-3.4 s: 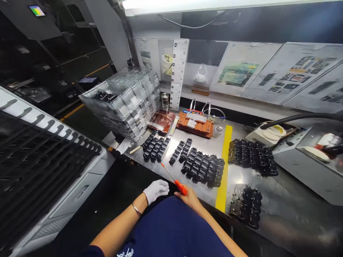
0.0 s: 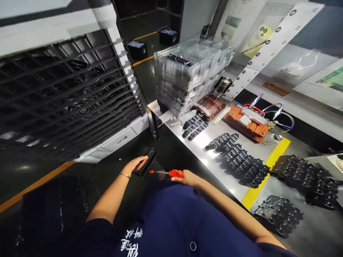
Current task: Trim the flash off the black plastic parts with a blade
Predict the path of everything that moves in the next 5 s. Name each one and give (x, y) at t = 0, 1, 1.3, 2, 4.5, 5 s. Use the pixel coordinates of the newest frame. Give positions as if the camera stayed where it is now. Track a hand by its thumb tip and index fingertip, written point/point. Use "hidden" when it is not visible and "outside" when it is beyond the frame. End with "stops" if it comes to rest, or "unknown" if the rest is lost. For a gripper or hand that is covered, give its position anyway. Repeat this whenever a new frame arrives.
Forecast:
red air blow gun: hidden (168, 170) (170, 170) (203, 178) (171, 159) (169, 164)
black plastic part: (146, 162) (149, 151) (154, 151) (174, 160) hidden hidden
left hand: (148, 156)/(148, 160) (150, 146)/(148, 145) (156, 147)/(154, 145) (175, 162)/(175, 156) (145, 150)/(146, 153) (146, 146)/(145, 145)

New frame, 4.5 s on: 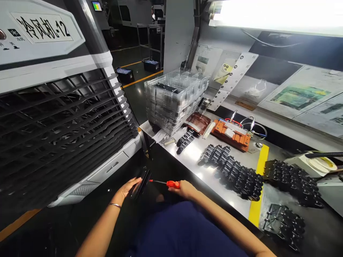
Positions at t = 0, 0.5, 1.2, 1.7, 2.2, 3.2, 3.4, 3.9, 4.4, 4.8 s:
red air blow gun: (171, 184) (171, 191) (173, 183) (180, 190) (194, 195) (223, 204) (208, 201) (179, 197) (172, 197) (172, 200)
black plastic part: (140, 183) (139, 178) (148, 179) (142, 181) (166, 182) hidden hidden hidden hidden hidden
black plastic part: hidden hidden hidden hidden (190, 145) (190, 154) (174, 172) (144, 187) (141, 189) (145, 181)
left hand: (142, 178)/(143, 181) (143, 173)/(141, 171) (152, 175)/(149, 171) (148, 176)/(147, 181) (164, 185)/(166, 179) (191, 159)/(188, 151) (179, 170)/(176, 166) (146, 182)/(148, 187) (142, 191)/(142, 184) (147, 173)/(145, 173)
right hand: (169, 192)/(178, 195) (167, 195)/(176, 201) (170, 186)/(177, 190) (176, 196)/(184, 201) unknown

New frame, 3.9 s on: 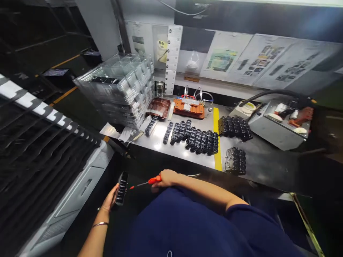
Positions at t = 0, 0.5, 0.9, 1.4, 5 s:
red air blow gun: (153, 181) (148, 183) (149, 186) (154, 174) (143, 192)
black plastic part: (122, 188) (120, 191) (123, 182) (131, 176) hidden
left hand: (122, 183)/(125, 187) (121, 193)/(119, 187) (121, 175)/(120, 176) (131, 170)/(129, 168) (117, 178)/(116, 180)
right hand: (151, 187)/(162, 183) (145, 190)/(156, 189) (146, 191)/(156, 189) (151, 178)/(160, 179) (141, 196)/(150, 193)

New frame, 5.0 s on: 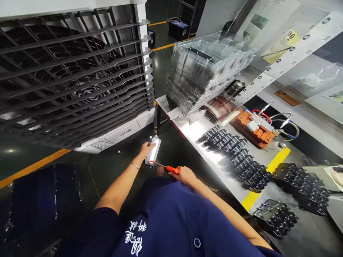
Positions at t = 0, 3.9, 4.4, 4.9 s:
red air blow gun: (171, 170) hidden (159, 113) (159, 113)
right hand: (170, 173)/(176, 175) (224, 151)/(221, 153) (253, 174)/(266, 179) (265, 176)/(280, 177)

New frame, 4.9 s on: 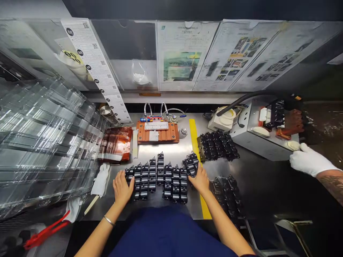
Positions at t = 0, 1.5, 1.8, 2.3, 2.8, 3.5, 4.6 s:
amber film strip: hidden (114, 148) (116, 156) (123, 164) (155, 148) (187, 145) (172, 146)
small white cloth pad: (154, 136) (154, 136) (154, 136) (154, 136) (154, 136) (163, 133) (171, 148)
left hand: (132, 177)/(125, 170) (98, 155)/(103, 159) (116, 159)/(119, 157) (123, 170)/(126, 173) (104, 149)/(106, 149) (166, 141)/(168, 141) (185, 118)/(185, 117)
right hand: (191, 175)/(199, 162) (116, 162)/(114, 160) (113, 158)/(114, 154) (123, 167)/(123, 170) (169, 152)/(171, 155) (195, 152)/(193, 154) (181, 147)/(177, 148)

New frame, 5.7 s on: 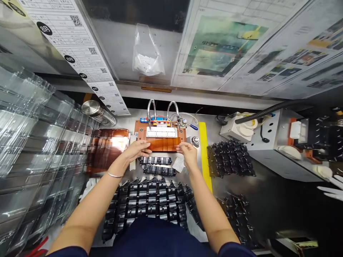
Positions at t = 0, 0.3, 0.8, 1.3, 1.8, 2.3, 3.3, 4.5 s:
black plastic part: (155, 161) (155, 161) (155, 161) (155, 161) (152, 162) (160, 160) (162, 135) (161, 135)
amber film strip: (163, 145) (161, 134) (161, 134) (161, 134) (160, 134) (160, 134) hidden hidden
small white cloth pad: (178, 164) (178, 164) (178, 164) (178, 164) (178, 164) (178, 164) (178, 164) (197, 158)
left hand: (151, 144)/(149, 145) (151, 135)/(144, 138) (151, 133)/(145, 135) (149, 136)/(143, 137) (146, 166)/(141, 159) (152, 161)/(146, 157) (152, 142)/(155, 138) (150, 141)/(145, 132)
right hand: (180, 144)/(181, 144) (175, 139)/(177, 141) (175, 137)/(177, 139) (175, 140)/(177, 143) (161, 169)/(160, 163) (172, 161)/(173, 158) (187, 132)/(188, 129) (193, 156)/(194, 154)

